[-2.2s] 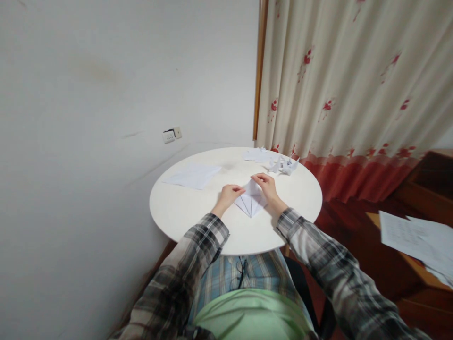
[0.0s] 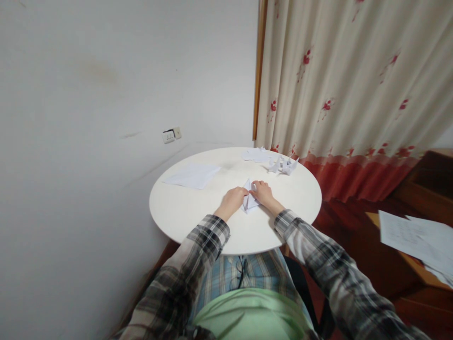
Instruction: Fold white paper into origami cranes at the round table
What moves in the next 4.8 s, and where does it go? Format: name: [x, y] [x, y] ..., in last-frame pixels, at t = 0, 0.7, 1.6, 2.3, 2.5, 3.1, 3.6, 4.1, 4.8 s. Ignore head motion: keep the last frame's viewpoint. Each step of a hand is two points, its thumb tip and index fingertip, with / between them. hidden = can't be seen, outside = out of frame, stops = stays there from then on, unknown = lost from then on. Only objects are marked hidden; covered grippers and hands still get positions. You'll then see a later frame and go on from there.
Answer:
folded white origami paper: [250, 199] [249, 202] [248, 203] [249, 203] [250, 201] [247, 203] [234, 195] [245, 200] [248, 200]
left hand: [245, 196]/[250, 197] [248, 200]/[251, 194] [249, 200]/[251, 193] [252, 202]/[252, 194] [248, 202]/[250, 193] [246, 201]/[246, 198] [250, 203]/[253, 198] [248, 201]/[249, 191] [245, 202]/[241, 192]
right hand: [251, 191]/[253, 184] [250, 192]/[247, 187] [250, 192]/[247, 190] [250, 192]/[247, 189] [252, 194]/[251, 188] [252, 197]/[256, 195] [248, 193]/[246, 189] [240, 202]/[243, 189] [254, 205]/[255, 190]

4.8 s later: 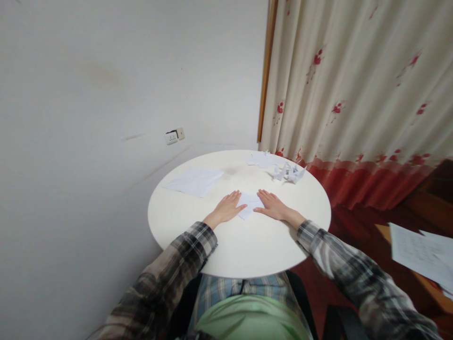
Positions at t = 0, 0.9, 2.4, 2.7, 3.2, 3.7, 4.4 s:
left hand: [245, 205]/[242, 194] [247, 202]/[245, 189] [245, 196]/[244, 190] [244, 201]/[243, 186] [240, 204]/[250, 199] [249, 222]/[254, 201] [247, 213]/[253, 205]
right hand: [255, 209]/[257, 193] [258, 196]/[252, 191] [253, 199]/[252, 194] [255, 198]/[257, 186] [257, 201]/[252, 194] [257, 199]/[252, 196] [255, 193]/[251, 197]

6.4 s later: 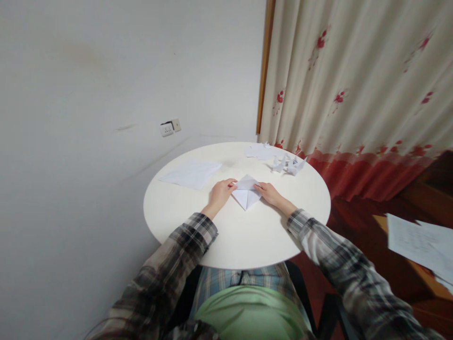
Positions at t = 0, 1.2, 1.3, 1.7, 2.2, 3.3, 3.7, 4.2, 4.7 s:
left hand: [236, 187]/[238, 182] [248, 195]/[254, 194] [250, 199]/[254, 196] [248, 197]/[253, 192] [250, 194]/[249, 189] [241, 191]/[246, 183] [245, 195]/[249, 187] [247, 203]/[249, 191] [248, 207]/[251, 190]
right hand: [253, 186]/[253, 192] [253, 185]/[254, 192] [253, 185]/[252, 192] [254, 188]/[251, 186] [256, 180]/[254, 181] [258, 187]/[249, 186] [257, 190]/[248, 189] stops

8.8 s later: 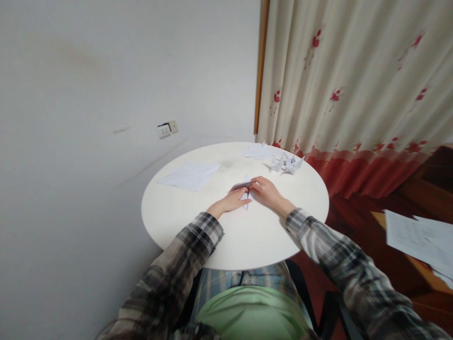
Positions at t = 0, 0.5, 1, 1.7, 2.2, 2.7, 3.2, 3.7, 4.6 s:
left hand: [252, 200]/[251, 194] [248, 194]/[247, 195] [249, 193]/[246, 196] [249, 191]/[247, 191] [252, 195]/[249, 193] [249, 195]/[249, 194] [248, 192]/[250, 192] [248, 189]/[247, 191] [244, 193]/[246, 188]
right hand: [252, 189]/[249, 190] [252, 188]/[251, 181] [246, 201]/[248, 179] [244, 204]/[245, 180] [244, 205]/[245, 180] [244, 205]/[245, 180] [244, 204]/[245, 179] [244, 206]/[243, 180] [246, 198]/[243, 182]

